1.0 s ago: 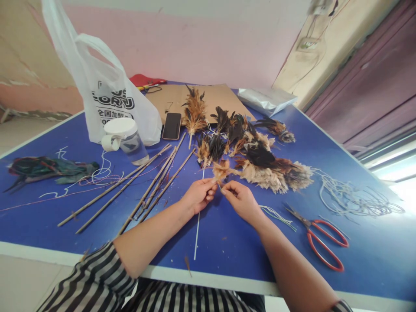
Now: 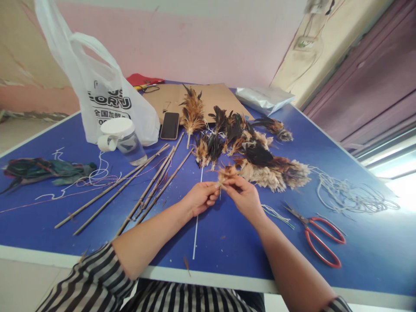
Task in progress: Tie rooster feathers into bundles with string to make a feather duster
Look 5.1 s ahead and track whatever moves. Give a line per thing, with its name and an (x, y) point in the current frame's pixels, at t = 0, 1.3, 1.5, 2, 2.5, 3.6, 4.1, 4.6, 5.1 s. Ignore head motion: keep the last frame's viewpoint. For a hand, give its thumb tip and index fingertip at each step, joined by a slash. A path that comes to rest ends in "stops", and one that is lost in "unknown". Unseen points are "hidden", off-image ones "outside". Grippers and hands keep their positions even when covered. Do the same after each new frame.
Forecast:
small tan feather bundle tied with string: (225, 176) (219, 171) (220, 172) (217, 169) (220, 171) (227, 206) (222, 175) (222, 185) (224, 184)
left hand: (224, 187)/(222, 190) (217, 182)/(218, 183) (218, 184)/(220, 185) (214, 183)/(216, 183) (215, 188)/(217, 186) (222, 204)/(217, 213) (217, 186)/(220, 187) (217, 191)/(216, 193) (219, 190)/(219, 198)
right hand: (225, 186)/(223, 187) (222, 186)/(220, 191) (221, 188)/(221, 192) (222, 189)/(224, 193) (222, 189)/(220, 189) (226, 194)/(225, 198) (225, 187)/(221, 189) (223, 196)/(216, 195) (225, 194)/(221, 196)

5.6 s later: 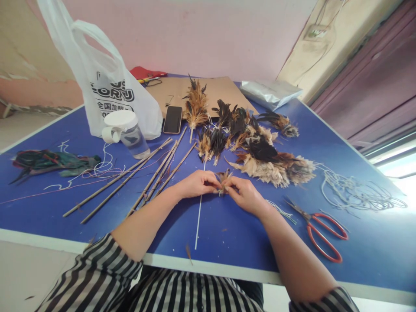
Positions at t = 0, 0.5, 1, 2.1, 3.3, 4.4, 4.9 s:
left hand: (219, 192)/(224, 190) (221, 195)/(227, 194) (223, 194)/(226, 194) (223, 192)/(222, 191) (227, 194)/(223, 193) (224, 188)/(220, 187) (223, 187)/(220, 187)

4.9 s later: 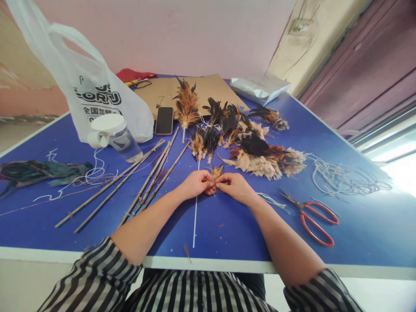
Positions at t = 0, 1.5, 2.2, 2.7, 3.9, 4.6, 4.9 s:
right hand: (218, 185)/(216, 186) (220, 186)/(218, 188) (218, 186)/(216, 186) (216, 184)/(214, 186) (213, 178)/(212, 180) (217, 182)/(215, 183) (218, 183)/(214, 182)

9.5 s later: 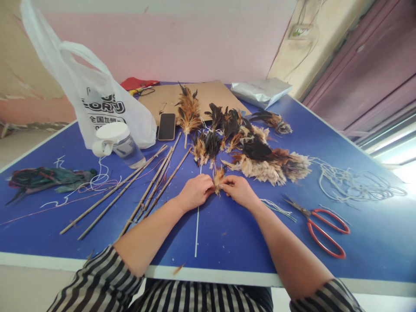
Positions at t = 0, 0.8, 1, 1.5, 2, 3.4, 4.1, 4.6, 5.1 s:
small tan feather bundle tied with string: (218, 180) (219, 180) (218, 180) (219, 181) (218, 180) (196, 153) stops
small tuft of loose tan and cream feathers: hidden hidden hidden hidden hidden (229, 165) (226, 162) (229, 175) (230, 177)
left hand: (214, 190)/(213, 192) (214, 192)/(213, 198) (214, 192)/(213, 198) (217, 193)/(213, 192) (214, 187)/(211, 189) (218, 166)/(221, 167) (219, 167)/(220, 169) (230, 182)/(226, 185) (225, 178)/(227, 184)
right hand: (221, 185)/(220, 188) (224, 184)/(223, 187) (225, 184)/(224, 187) (226, 186)/(224, 186) (225, 182)/(223, 178) (250, 175)/(248, 176) (247, 175)/(244, 177) (230, 178)/(228, 179) (231, 179)/(233, 183)

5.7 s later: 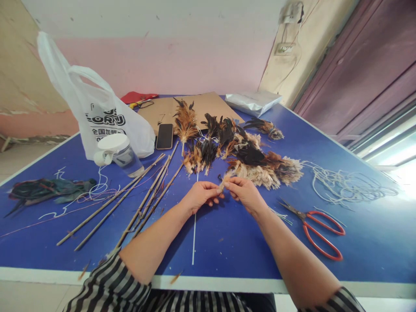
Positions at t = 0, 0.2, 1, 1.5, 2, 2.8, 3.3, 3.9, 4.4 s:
small tuft of loose tan and cream feathers: (224, 181) (210, 168) (224, 191) (219, 175) (224, 181) (208, 170) (218, 176) (225, 197) (215, 175)
left hand: (223, 190)/(222, 192) (213, 178)/(213, 179) (221, 193)/(220, 194) (220, 186)/(219, 189) (220, 188)/(223, 193) (213, 181)/(213, 182) (214, 184)/(216, 185) (218, 195)/(221, 196) (218, 186)/(217, 187)
right hand: (225, 183)/(226, 186) (227, 183)/(229, 187) (225, 196)/(226, 200) (225, 183)/(225, 184) (223, 185)/(226, 189) (232, 173)/(230, 171) (225, 188)/(224, 189) (224, 195)/(224, 197) (241, 169)/(239, 168)

